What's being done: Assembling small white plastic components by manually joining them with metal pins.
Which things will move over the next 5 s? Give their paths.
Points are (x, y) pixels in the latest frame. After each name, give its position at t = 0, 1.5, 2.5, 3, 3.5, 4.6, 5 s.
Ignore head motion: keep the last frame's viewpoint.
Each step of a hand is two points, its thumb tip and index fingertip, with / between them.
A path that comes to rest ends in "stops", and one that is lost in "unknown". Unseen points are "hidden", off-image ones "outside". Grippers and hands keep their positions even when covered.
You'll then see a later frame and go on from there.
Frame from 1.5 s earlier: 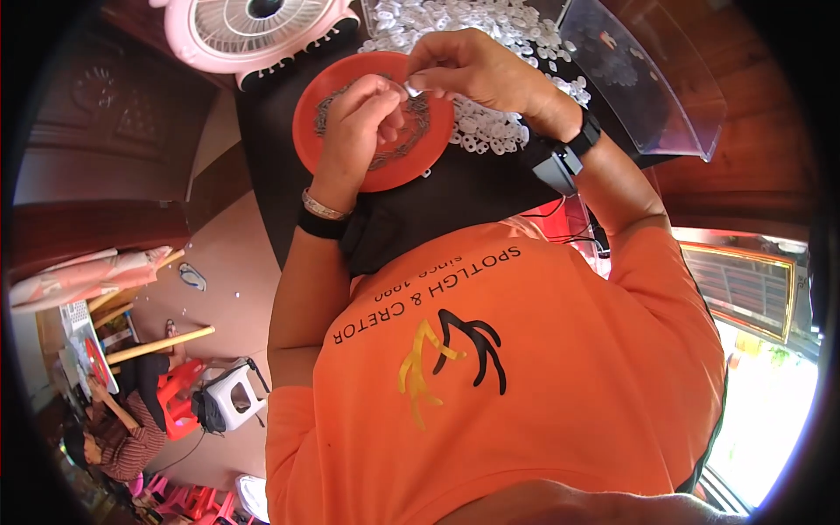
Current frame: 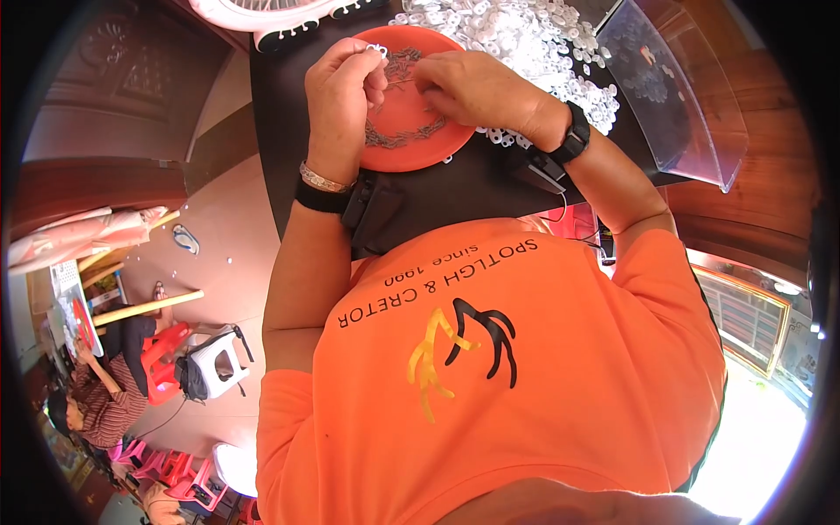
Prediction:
small white plastic piece: (378, 51) (401, 60) (401, 66) (419, 73) (401, 63) (418, 79) (419, 81)
left hand: (375, 53)/(384, 61) (393, 61)/(405, 75) (390, 66)/(406, 77) (413, 75)/(413, 81) (388, 64)/(404, 74) (414, 82)/(406, 97) (415, 81)/(407, 101)
right hand: (434, 95)/(430, 90) (426, 40)/(434, 63) (418, 72)/(416, 79) (422, 69)/(424, 77) (421, 70)/(417, 74) (431, 71)/(431, 74) (430, 73)/(435, 75)

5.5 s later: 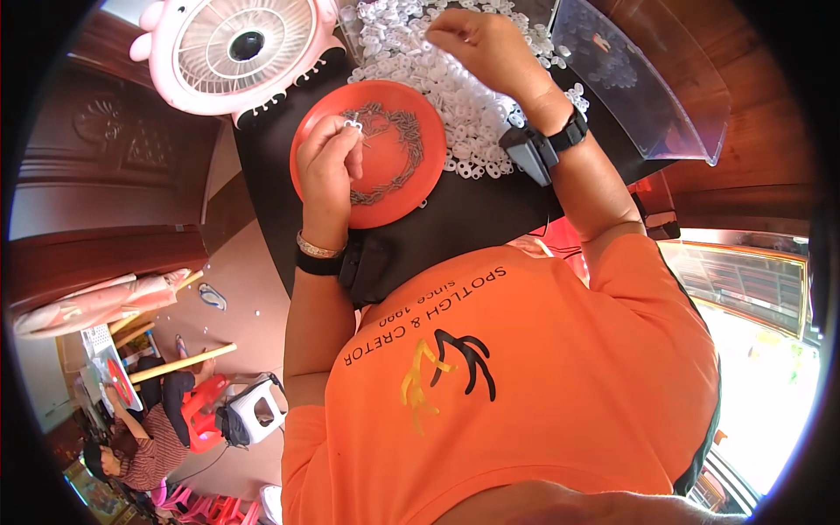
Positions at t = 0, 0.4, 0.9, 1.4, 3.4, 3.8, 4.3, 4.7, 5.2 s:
small white plastic piece: (354, 125) (360, 125) (362, 124) (358, 123) (373, 129) stops
thin metal pin: (356, 117) (361, 117) (363, 117) (360, 115) (375, 122) stops
left hand: (355, 129)/(360, 146) (358, 127)/(364, 141) (359, 127)/(366, 141) (356, 126)/(364, 139) (371, 131)/(376, 144) stops
right hand: (432, 40)/(433, 36) (450, 52)/(454, 46) (452, 58)/(453, 55) (422, 61)/(412, 57) (386, 105)/(375, 106) stops

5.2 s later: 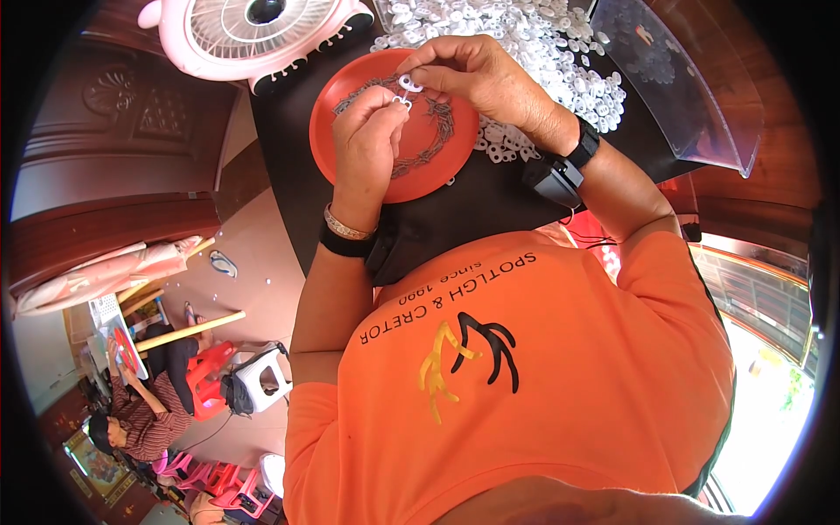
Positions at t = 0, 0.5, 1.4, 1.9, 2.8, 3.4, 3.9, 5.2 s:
left hand: (399, 106)/(400, 122) (395, 102)/(404, 114) (381, 93)/(403, 103) (380, 95)/(404, 102) (346, 90)/(369, 96) (331, 84)/(354, 88) (341, 84)/(365, 90) (367, 86)/(392, 99)
right hand: (416, 76)/(401, 76) (411, 91)/(395, 85) (402, 117)/(388, 84) (402, 113)/(390, 91) (506, 18)/(500, 5) (488, 46)/(479, 32) (503, 99)/(490, 86) (485, 85)/(483, 78)

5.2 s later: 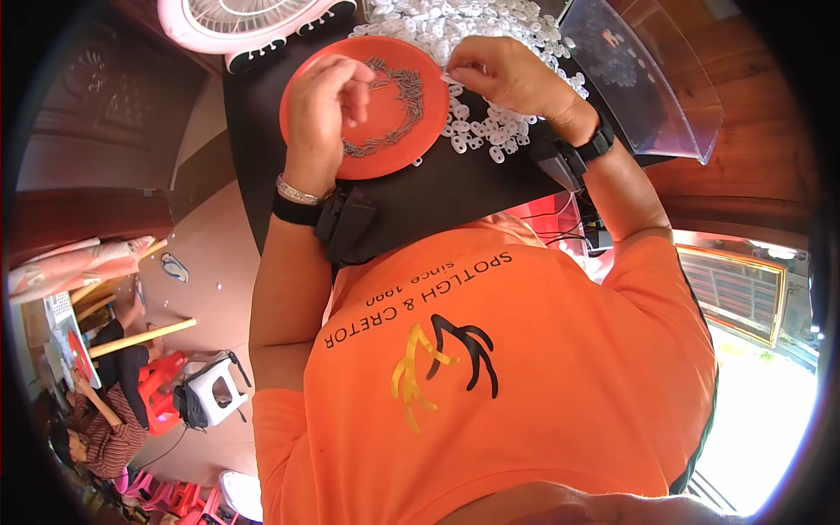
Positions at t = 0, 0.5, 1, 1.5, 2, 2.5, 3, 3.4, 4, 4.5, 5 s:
small white plastic piece: (448, 76) (356, 59) (339, 55) (338, 54) (349, 62) (365, 68) (375, 71) (378, 74) (381, 77) (379, 76) (385, 85)
thin metal pin: hidden hidden hidden hidden hidden (379, 65) (380, 64) (380, 66) (382, 70) (386, 74) (390, 79)
left hand: (346, 63)/(368, 79) (346, 61)/(366, 74) (338, 60)/(358, 72) (338, 61)/(355, 76) (348, 64)/(364, 83) (362, 69)/(377, 86) (371, 72)/(386, 92) (374, 75)/(388, 93) (378, 80)/(390, 98) (381, 79)/(391, 100) (385, 85)/(390, 110)
right hand: (457, 74)/(455, 68) (366, 60)/(359, 48) (386, 66)/(382, 61) (409, 100)/(407, 98) (407, 86)/(401, 77) (387, 53)/(380, 61) (390, 58)/(385, 68) (388, 65)/(382, 72) (387, 67)/(390, 77) (389, 73)/(394, 80) (395, 71)/(396, 78)

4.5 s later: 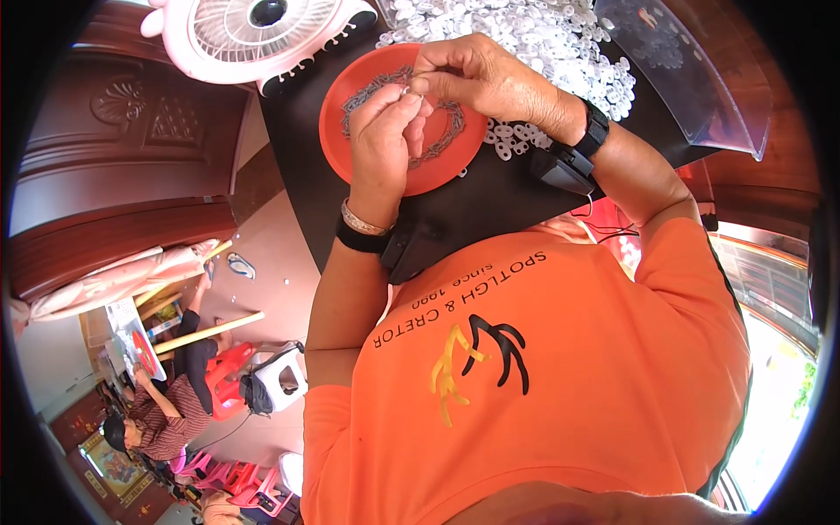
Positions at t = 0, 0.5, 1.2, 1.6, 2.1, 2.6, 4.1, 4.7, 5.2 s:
small white plastic piece: (409, 91) (417, 99) (416, 92) (385, 88) (392, 89) (406, 90) stops
thin metal pin: (416, 87) (421, 91) (399, 84) (386, 80) (394, 81) (406, 82) (412, 83) (414, 86) hidden
left hand: (411, 94)/(426, 112) (417, 100)/(427, 123) (412, 94)/(429, 114) (379, 88)/(397, 107) (386, 90)/(407, 107) (394, 93)/(426, 104) (406, 93)/(421, 111) (409, 95)/(424, 110) unknown
right hand: (419, 85)/(426, 90) (424, 83)/(428, 89) (423, 75)/(434, 74) (508, 36)/(505, 28) (517, 59)/(507, 44) (439, 75)/(422, 68) (425, 67)/(411, 65) (429, 67)/(412, 66) (425, 73)/(410, 69)

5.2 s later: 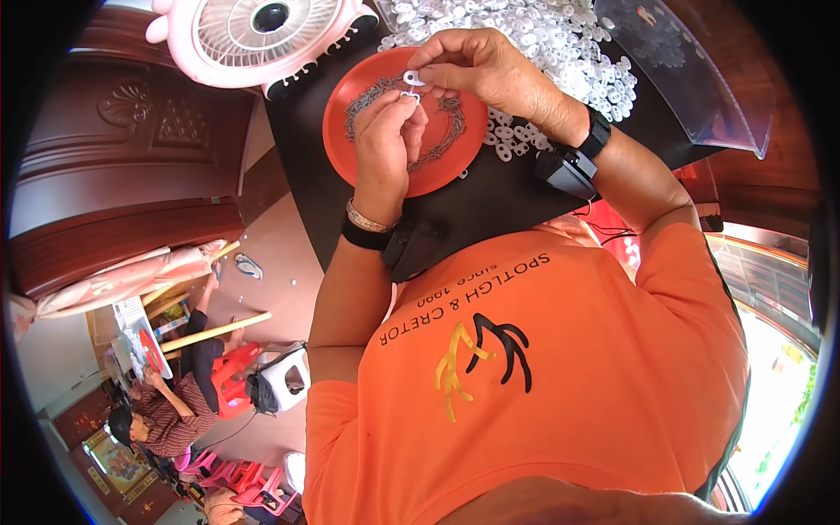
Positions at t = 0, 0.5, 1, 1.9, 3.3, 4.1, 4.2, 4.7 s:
small white plastic piece: (413, 79) (407, 85) (407, 86) (413, 97) hidden hidden hidden hidden
right hand: (425, 75)/(411, 71) (421, 89)/(409, 81) (420, 109)/(406, 83) (414, 116)/(401, 88) (506, 54)/(500, 41) (499, 76)/(495, 68) (494, 84)/(490, 75) (490, 81)/(490, 70)

